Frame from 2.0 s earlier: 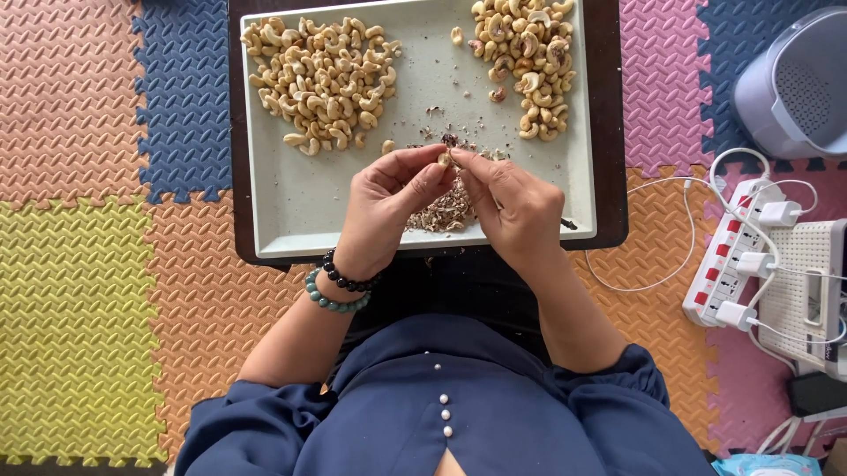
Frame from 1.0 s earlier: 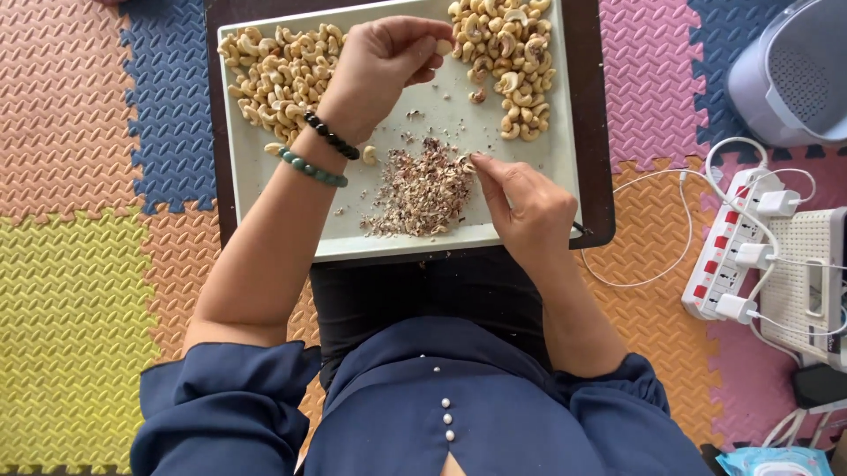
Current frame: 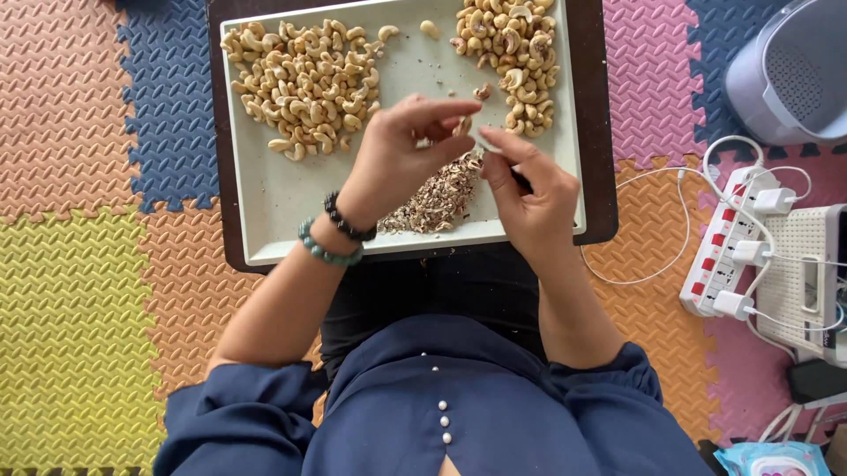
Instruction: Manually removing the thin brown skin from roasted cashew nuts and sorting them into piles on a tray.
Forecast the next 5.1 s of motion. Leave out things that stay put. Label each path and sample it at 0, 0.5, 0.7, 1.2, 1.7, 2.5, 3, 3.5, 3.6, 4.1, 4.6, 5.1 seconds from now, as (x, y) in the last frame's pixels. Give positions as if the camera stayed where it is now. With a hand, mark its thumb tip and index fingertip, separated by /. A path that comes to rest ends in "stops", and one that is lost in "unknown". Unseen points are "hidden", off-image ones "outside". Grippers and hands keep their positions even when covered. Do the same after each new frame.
small black-handled knife: (519, 178) (474, 199) (469, 201) (461, 202) (461, 196) (462, 197) (468, 197) (468, 199) (467, 196) (469, 196) stops
roasted cashew nut: (463, 126) (424, 162) (418, 169) stops
left hand: (477, 145)/(475, 106) (425, 181)/(421, 145) (426, 187)/(419, 154) (420, 189)/(412, 159) (411, 186)/(409, 158) (410, 186)/(408, 160) (422, 193)/(417, 164) (421, 192)/(418, 166) (418, 189)/(418, 163) (419, 188)/(414, 159) (419, 191)/(415, 165) (414, 186)/(414, 163)
right hand: (485, 154)/(481, 131) (436, 185)/(432, 159) (432, 183)/(423, 167) (422, 187)/(416, 176) (426, 185)/(417, 167) (425, 186)/(416, 165) (428, 181)/(422, 170) (430, 180)/(424, 171) (431, 178)/(425, 167) (431, 183)/(423, 168) (424, 185)/(411, 174) (424, 182)/(409, 173)

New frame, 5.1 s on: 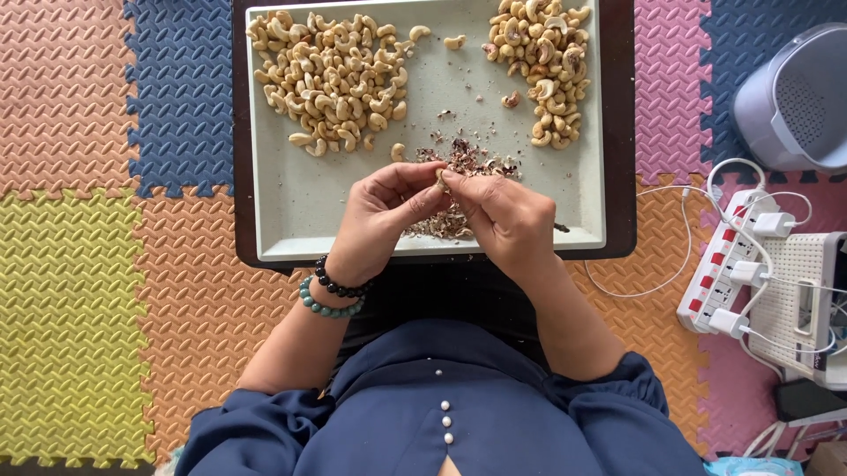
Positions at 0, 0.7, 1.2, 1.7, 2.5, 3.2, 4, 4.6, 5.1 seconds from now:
roasted cashew nut: (442, 178) (431, 171) (435, 172) (436, 174) (435, 180) (439, 179) (434, 171) stops
left hand: (439, 190)/(439, 166) (427, 176)/(426, 158) (437, 191)/(429, 157) (431, 184)/(434, 160) (421, 171)/(444, 167) (424, 170)/(446, 166) (437, 178)/(448, 154) (427, 178)/(429, 148) (430, 180)/(433, 152)
right hand: (453, 187)/(440, 177) (451, 191)/(442, 180) (447, 190)/(442, 167) (449, 184)/(440, 167) (449, 188)/(443, 179) (451, 189)/(446, 172) (462, 178)/(455, 167) (448, 183)/(445, 166) (444, 183)/(444, 168)

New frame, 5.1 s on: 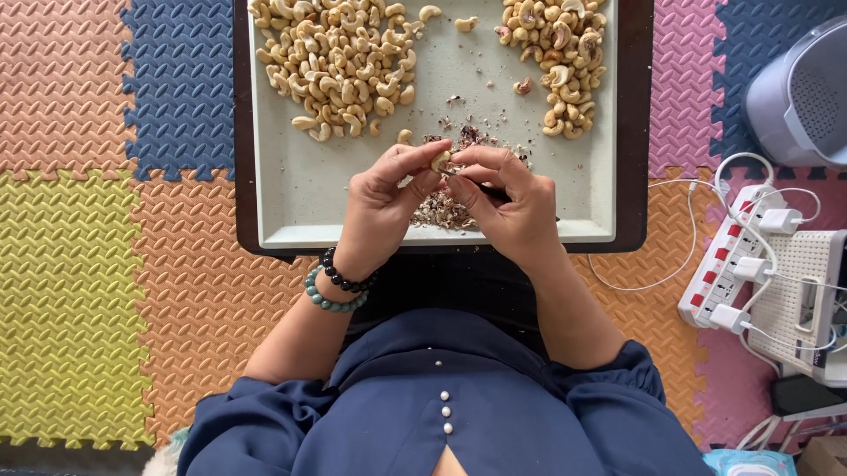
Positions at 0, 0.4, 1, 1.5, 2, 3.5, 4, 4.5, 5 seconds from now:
small black-handled knife: (500, 193) (499, 190) (497, 193) (509, 190) (556, 197) (519, 196) stops
roasted cashew nut: (441, 160) (442, 165) (446, 166) (446, 161) hidden (418, 121) stops
cashew nut with skin patches: (466, 24) (466, 24) (466, 24) (466, 24) (466, 24) (462, 165) (462, 165) (457, 168) (457, 169)
left hand: (437, 171)/(441, 141) (441, 176)/(444, 149) (442, 175)/(445, 146) (445, 174)/(445, 151) (401, 58)/(412, 40) (465, 180)/(459, 152) (464, 181)/(458, 154) (463, 186)/(456, 150) (465, 177)/(456, 149)
right hand: (452, 174)/(453, 158) (455, 170)/(451, 152) (447, 171)/(446, 149) (470, 168)/(460, 150) (513, 158)/(514, 145) (478, 168)/(470, 157) (477, 172)/(470, 159) stops

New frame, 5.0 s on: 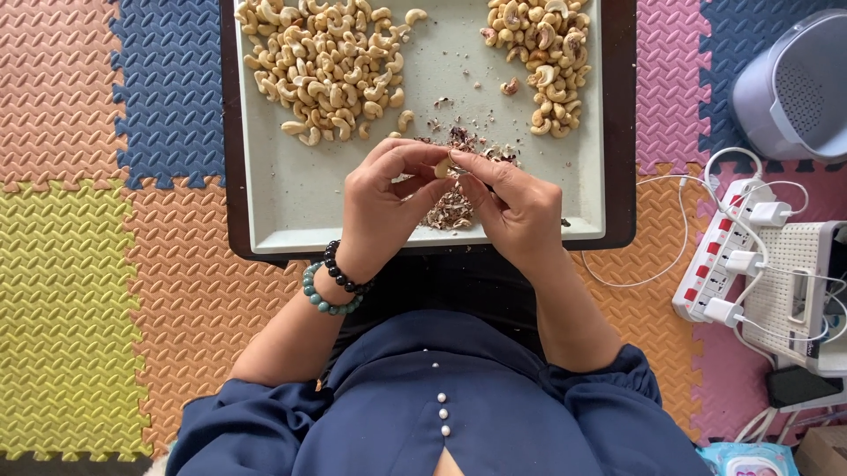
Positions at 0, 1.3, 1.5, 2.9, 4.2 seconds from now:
small black-handled knife: (504, 196) (517, 205) (519, 201) (488, 206) (490, 202)
cashew nut with skin patches: (442, 167) (468, 169) (454, 172) (425, 173) (431, 174)
left hand: (452, 175)/(443, 148) (471, 188)/(457, 146) (459, 191)/(449, 155) (439, 194)/(430, 161) (436, 188)/(435, 160)
right hand: (464, 175)/(455, 155) (475, 181)/(471, 162) (465, 177)/(455, 162) (440, 186)/(433, 177) (449, 185)/(442, 173)

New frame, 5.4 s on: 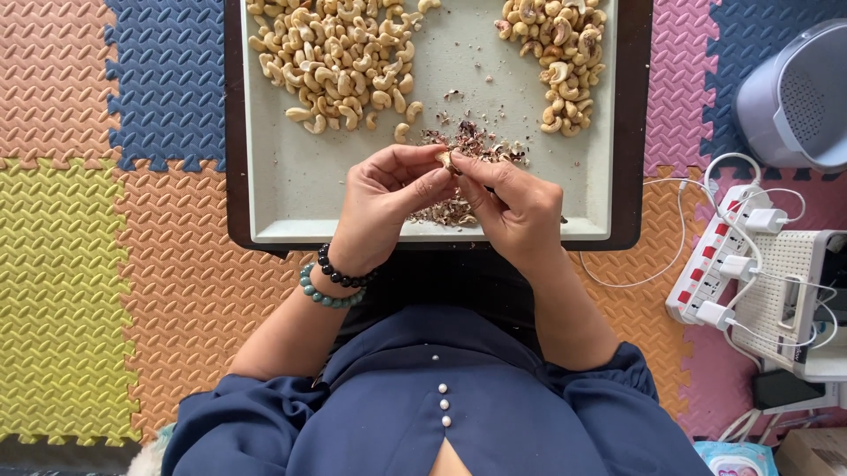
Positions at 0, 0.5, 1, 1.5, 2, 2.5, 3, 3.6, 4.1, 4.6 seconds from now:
left hand: (444, 172)/(440, 149) (454, 181)/(447, 153) (457, 185)/(449, 158) (451, 181)/(450, 156) (450, 178)/(453, 154) (444, 173)/(448, 151) (448, 174)/(448, 151) (443, 166)/(449, 142) (442, 171)/(446, 148) (448, 174)/(453, 153)

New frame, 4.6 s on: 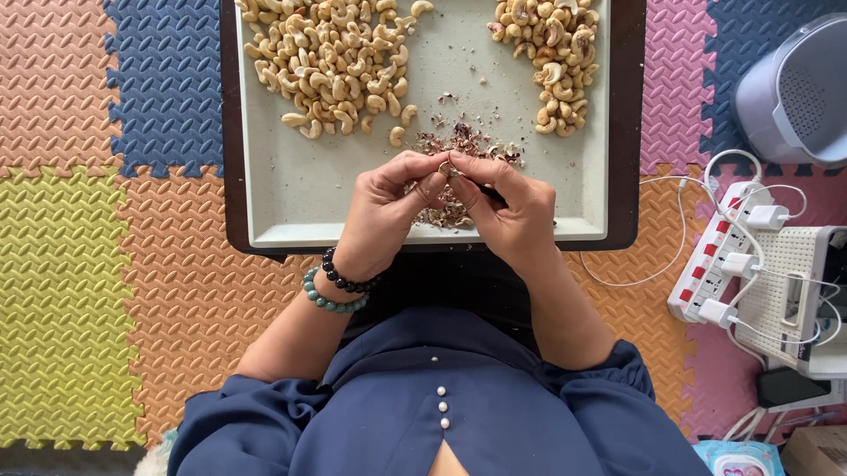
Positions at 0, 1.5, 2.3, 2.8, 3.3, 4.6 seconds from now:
right hand: (453, 177)/(451, 154) (458, 155)/(452, 146) (456, 169)/(449, 153) (462, 163)/(455, 153) (457, 166)/(455, 141) (452, 177)/(437, 159)

